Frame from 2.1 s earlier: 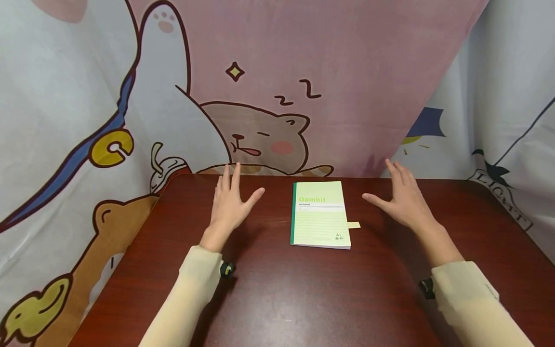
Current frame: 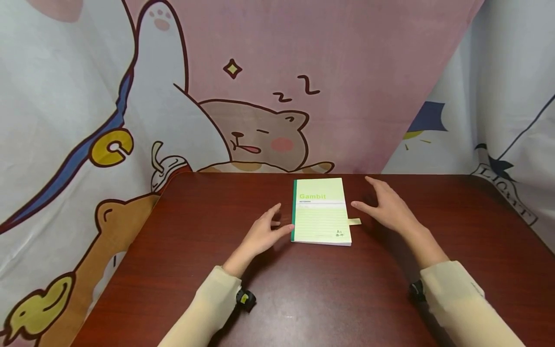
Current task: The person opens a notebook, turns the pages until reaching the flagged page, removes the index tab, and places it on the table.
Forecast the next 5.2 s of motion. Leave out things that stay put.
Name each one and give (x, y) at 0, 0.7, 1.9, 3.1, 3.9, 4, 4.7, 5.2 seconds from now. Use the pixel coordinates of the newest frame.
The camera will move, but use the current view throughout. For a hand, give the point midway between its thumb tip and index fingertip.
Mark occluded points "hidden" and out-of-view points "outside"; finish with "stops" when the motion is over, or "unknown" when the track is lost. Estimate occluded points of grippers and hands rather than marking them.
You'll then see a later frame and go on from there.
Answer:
left hand: (293, 215) (298, 227) (301, 225) (301, 226) (300, 228) (300, 227) (300, 226) (300, 221)
right hand: (367, 190) (357, 192) (349, 204) (351, 199) (348, 191) (348, 190) (339, 186) (330, 190)

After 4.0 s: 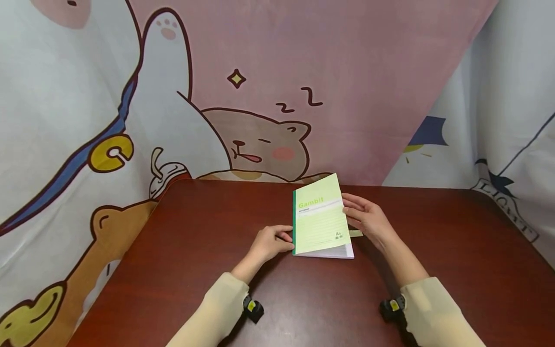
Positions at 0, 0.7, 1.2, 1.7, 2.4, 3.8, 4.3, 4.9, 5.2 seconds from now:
green notebook: (320, 220) (319, 218) (317, 218) (314, 219) (310, 220) (297, 218) stops
left hand: (300, 238) (300, 237) (300, 232) (298, 224) (286, 202) (257, 208) (251, 214) (247, 222) (246, 227)
right hand: (349, 201) (341, 196) (331, 200) (320, 207) (307, 212) (317, 206) (328, 197) (339, 194) (346, 193)

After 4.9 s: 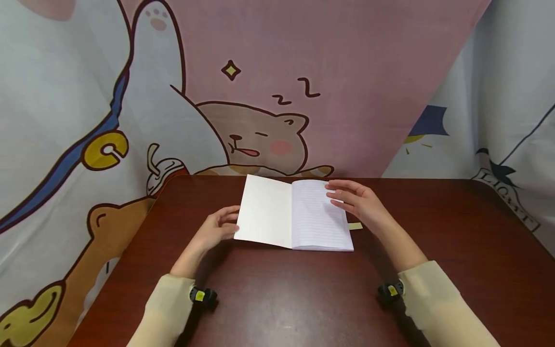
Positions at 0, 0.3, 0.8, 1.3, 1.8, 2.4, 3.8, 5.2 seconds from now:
right hand: (338, 188) (345, 187) (349, 192) (347, 201) (343, 205) (341, 207) (339, 203) (334, 194)

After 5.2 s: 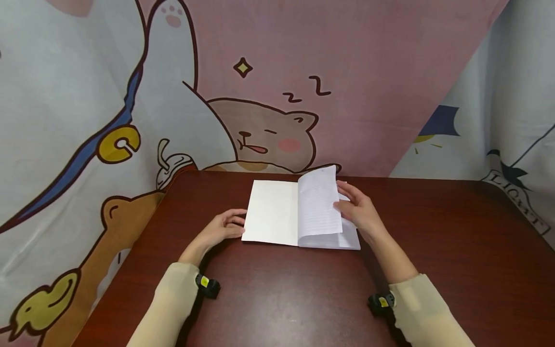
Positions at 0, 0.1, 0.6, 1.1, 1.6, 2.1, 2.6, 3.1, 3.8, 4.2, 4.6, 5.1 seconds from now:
right hand: (342, 193) (342, 192) (338, 192) (333, 191) (325, 188) (320, 189) (311, 193) (302, 199) (297, 197) (305, 192) (317, 189) (333, 187)

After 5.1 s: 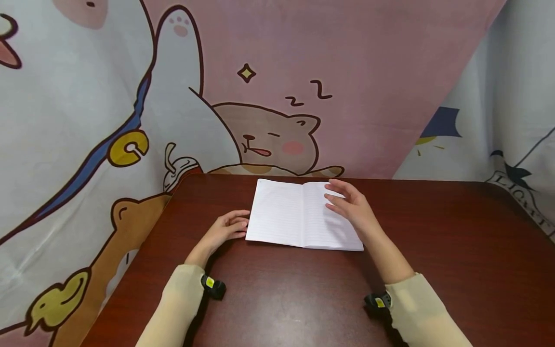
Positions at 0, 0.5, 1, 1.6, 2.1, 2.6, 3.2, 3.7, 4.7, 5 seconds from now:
right hand: (335, 188) (345, 189) (350, 191) (356, 192) (360, 195) (359, 198) stops

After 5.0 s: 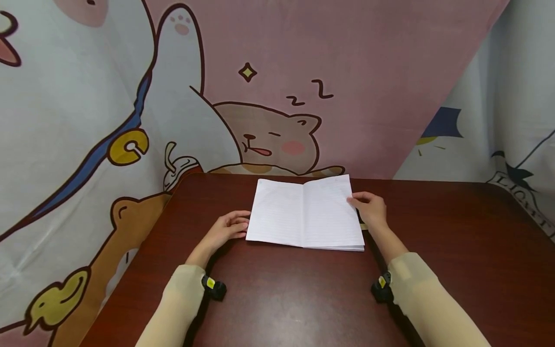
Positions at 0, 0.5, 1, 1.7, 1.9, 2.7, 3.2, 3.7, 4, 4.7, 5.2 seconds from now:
right hand: (357, 198) (356, 197) (347, 198) (339, 200) (338, 203) (329, 207) (323, 207) (319, 206) (317, 208) (310, 212) (305, 215)

